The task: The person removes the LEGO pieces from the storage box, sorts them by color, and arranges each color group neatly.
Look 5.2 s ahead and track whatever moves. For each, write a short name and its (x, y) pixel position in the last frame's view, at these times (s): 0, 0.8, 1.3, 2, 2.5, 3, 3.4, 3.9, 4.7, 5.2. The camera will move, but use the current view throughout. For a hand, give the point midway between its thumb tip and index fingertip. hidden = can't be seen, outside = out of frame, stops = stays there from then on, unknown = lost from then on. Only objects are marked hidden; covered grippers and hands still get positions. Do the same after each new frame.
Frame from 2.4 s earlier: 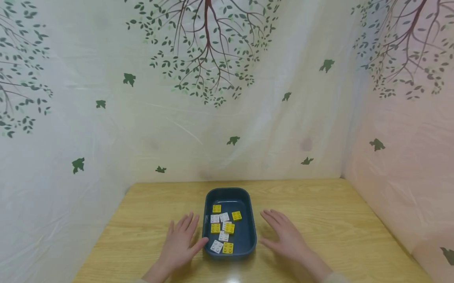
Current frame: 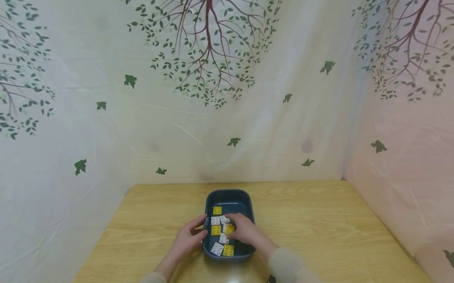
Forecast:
yellow square LEGO brick: (230, 230) (228, 228) (227, 228) (227, 226) (226, 222) (235, 211) (252, 208) (267, 210) (269, 217) (268, 219)
right hand: (226, 226) (225, 228) (225, 228) (226, 227) (224, 222) (234, 213) (251, 208) (266, 211) (269, 218) (268, 219)

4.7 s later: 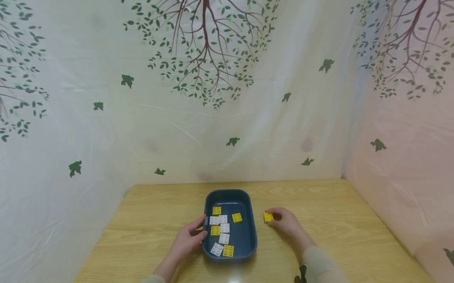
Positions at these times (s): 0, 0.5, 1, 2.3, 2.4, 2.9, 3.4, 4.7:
right hand: (268, 217) (268, 219) (267, 219) (262, 209) (259, 208) (243, 209) (229, 228) (226, 250)

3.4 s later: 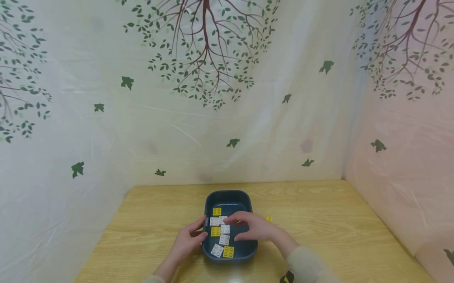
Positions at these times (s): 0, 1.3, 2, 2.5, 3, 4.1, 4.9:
yellow square LEGO brick: (228, 252) (228, 252) (228, 252) (229, 254) (229, 254) (225, 247) (228, 230)
right hand: (229, 230) (227, 252) (227, 253) (228, 256) (228, 255) (224, 248) (228, 232)

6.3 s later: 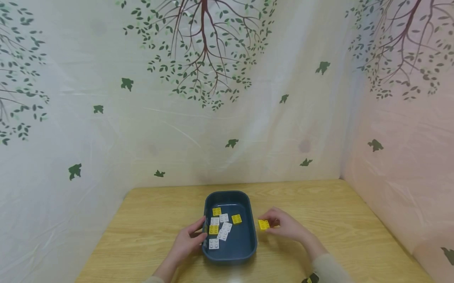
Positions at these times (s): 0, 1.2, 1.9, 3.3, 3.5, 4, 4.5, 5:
yellow square LEGO brick: (264, 225) (283, 224) stops
right hand: (263, 225) (282, 225) (279, 224) (277, 223) (277, 224) (280, 220) (272, 210) (255, 206)

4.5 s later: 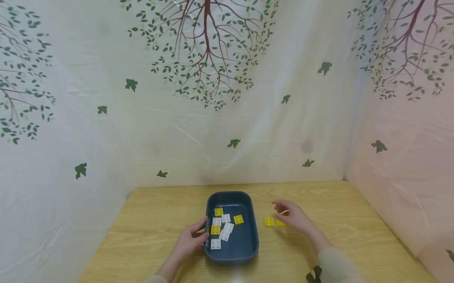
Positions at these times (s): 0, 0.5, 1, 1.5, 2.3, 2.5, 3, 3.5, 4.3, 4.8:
right hand: (274, 208) (257, 205) (237, 211) (223, 217) (216, 223) (215, 225) (215, 229) (215, 233) stops

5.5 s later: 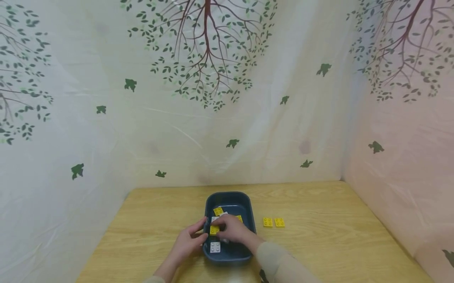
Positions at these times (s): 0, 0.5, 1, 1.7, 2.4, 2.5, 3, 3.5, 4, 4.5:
yellow square LEGO brick: (214, 230) (220, 224) (235, 221) (260, 217) (282, 220) (285, 221) (293, 220) stops
right hand: (213, 230) (220, 221) (235, 219) (261, 216) (283, 219) (286, 219) (294, 219) stops

